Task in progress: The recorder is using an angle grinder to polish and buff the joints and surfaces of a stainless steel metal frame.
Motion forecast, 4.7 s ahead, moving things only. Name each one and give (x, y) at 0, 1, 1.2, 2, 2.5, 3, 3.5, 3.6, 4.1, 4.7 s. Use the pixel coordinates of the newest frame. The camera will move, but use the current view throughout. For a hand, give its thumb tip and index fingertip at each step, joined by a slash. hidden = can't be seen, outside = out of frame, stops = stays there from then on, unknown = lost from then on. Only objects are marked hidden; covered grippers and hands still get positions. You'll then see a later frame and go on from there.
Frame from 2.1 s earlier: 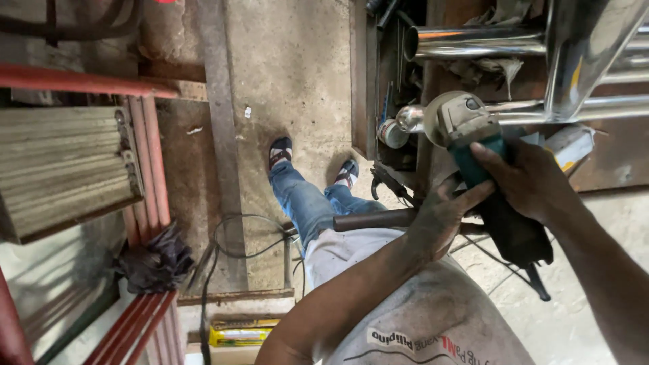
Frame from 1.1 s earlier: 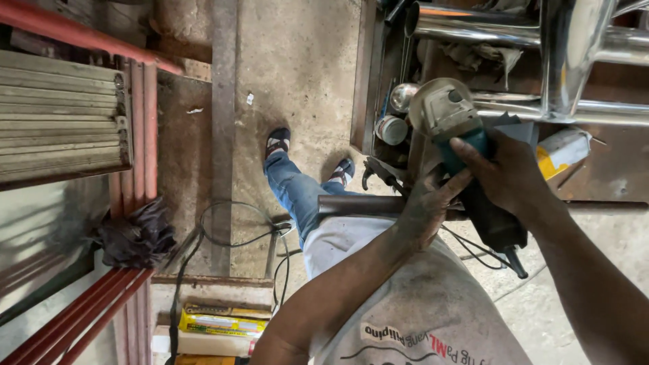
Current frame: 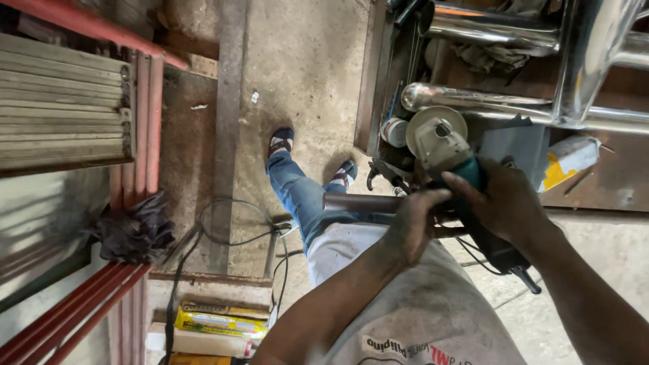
teal angle grinder with small round disc: (463, 185) (457, 182) (453, 182) (436, 188) (439, 193) (435, 195) (438, 197) (440, 195) (442, 200) (433, 204)
left hand: (443, 191)/(457, 192) (426, 174)/(450, 192) (425, 174)/(450, 182) (426, 178)/(423, 192) (434, 177)/(426, 198) (443, 177)/(431, 199) (448, 186)/(427, 199) (453, 188)/(424, 195) (455, 200)/(423, 197) (447, 207)/(418, 205)
right hand: (450, 180)/(466, 173) (444, 179)/(456, 164) (442, 179)/(453, 165) (432, 173)/(429, 180) (440, 171)/(432, 181) (441, 180)/(431, 185) (453, 189)/(435, 200) (458, 187)/(438, 200) (466, 193)/(440, 209) (454, 201)/(429, 214)

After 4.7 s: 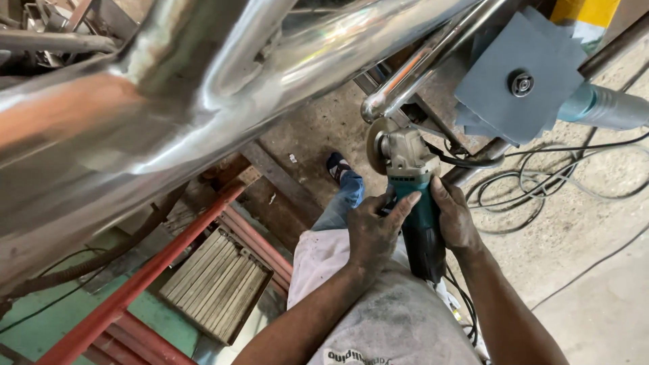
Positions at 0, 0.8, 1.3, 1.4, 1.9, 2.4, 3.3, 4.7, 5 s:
teal angle grinder with small round disc: (413, 194) (426, 232) (420, 215) (420, 216) (418, 218) (418, 220) (416, 221) (415, 222) (408, 225)
left hand: (416, 198)/(398, 203) (376, 131)/(361, 117) (408, 230)/(420, 224) (419, 225)/(413, 222) (422, 227)/(408, 226) (426, 221)/(421, 210) (417, 224)/(411, 232) (423, 221)/(417, 232) (407, 224)/(406, 232)
right hand: (434, 177)/(421, 199) (445, 218)/(428, 221) (440, 202)/(420, 220) (441, 201)/(419, 224) (433, 201)/(411, 224) (430, 198)/(405, 217) (434, 201)/(420, 209) (432, 204)/(414, 211) (421, 217)/(407, 212)

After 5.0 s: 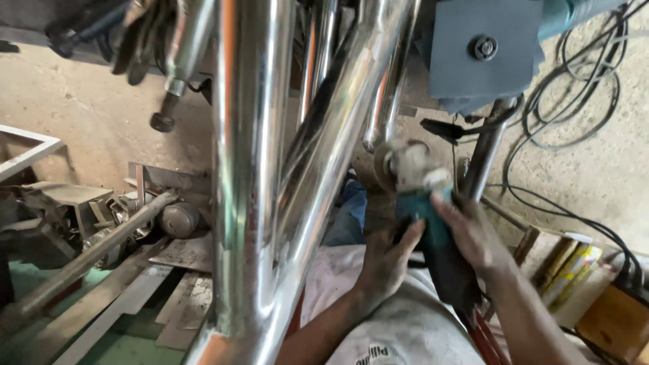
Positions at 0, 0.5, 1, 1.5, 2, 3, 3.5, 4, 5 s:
teal angle grinder with small round disc: (426, 215) (404, 209) (391, 208) (389, 207) (405, 218) (474, 219) (470, 224) (429, 210) outside
left hand: (419, 222)/(427, 223) (377, 196)/(397, 228) (358, 193)/(382, 210) (358, 191)/(383, 217) (361, 207)/(381, 206) (377, 147)/(382, 134) (387, 147)/(366, 130) (426, 214)/(416, 212) outside
right hand: (433, 200)/(422, 196) (385, 205)/(411, 201) (376, 201)/(400, 203) (373, 196)/(396, 202) (402, 217)/(408, 217) (478, 213)/(468, 200) (464, 221)/(465, 216) (420, 203)/(424, 216) outside

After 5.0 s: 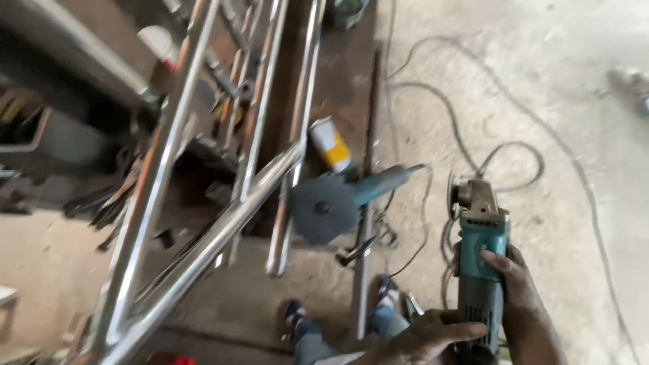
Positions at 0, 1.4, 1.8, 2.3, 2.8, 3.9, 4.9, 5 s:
teal angle grinder with small round disc: (481, 253) (350, 49) (371, 38) stops
teal angle grinder with gray sandpaper sheets: (350, 198) (350, 198) (350, 198) (346, 177) (360, 193) (376, 236) (349, 245) (351, 247)
left hand: (475, 326)/(484, 325) (395, 211)/(405, 226) (394, 217)/(396, 222) (392, 228)/(393, 233) (431, 243)/(390, 205) (437, 201)/(396, 196) (397, 221)/(340, 208) (397, 222)/(342, 208)
right hand: (488, 257)/(472, 242) (353, 66)/(350, 51) (389, 91)/(386, 79) (386, 178)/(376, 174) (417, 187)/(378, 163) (362, 159)/(327, 168) (337, 169)/(305, 168) (338, 172)/(304, 171)

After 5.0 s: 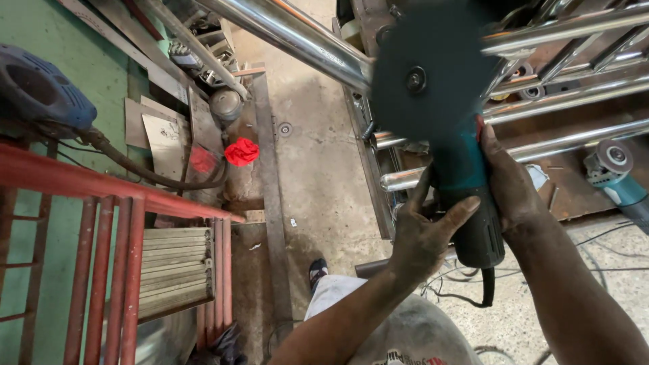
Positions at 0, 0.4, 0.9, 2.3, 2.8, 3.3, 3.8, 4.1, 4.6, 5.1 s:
teal angle grinder with gray sandpaper sheets: (450, 137) (446, 139) (446, 141) (415, 126) (406, 133) (400, 133) (392, 136) (394, 135) (400, 129) (399, 129)
left hand: (472, 208)/(449, 158) (467, 209)/(449, 163) (472, 211)/(448, 165) (445, 169)/(441, 144) (439, 174)/(432, 148) (434, 178)/(429, 148) (430, 179)/(421, 150) (432, 180)/(423, 150) (437, 171)/(427, 145) (433, 171)/(427, 141)
right hand: (488, 140)/(464, 117) (484, 131)/(451, 128) (486, 134)/(453, 131) (459, 104)/(446, 144) (452, 104)/(444, 142) (448, 107)/(438, 142) (436, 118)/(428, 154) (440, 111)/(425, 143) (444, 101)/(436, 139) (444, 100)/(442, 133)

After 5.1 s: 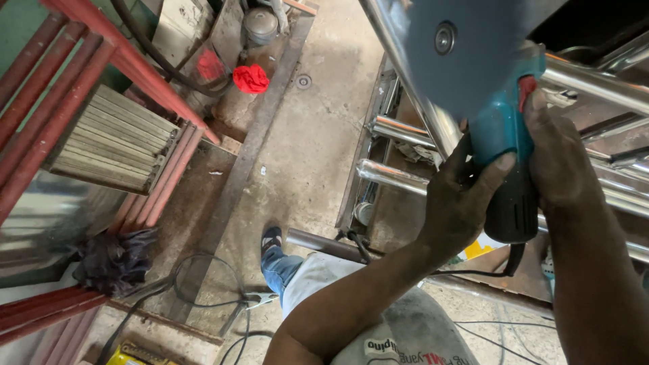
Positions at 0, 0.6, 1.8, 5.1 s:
teal angle grinder with gray sandpaper sheets: (491, 109) (487, 132) (534, 117) (515, 145)
left hand: (505, 167)/(500, 136) (498, 193)/(485, 159) (529, 167)/(530, 169) (503, 171)/(516, 185)
right hand: (542, 97)/(511, 134) (533, 137)/(492, 153) unknown

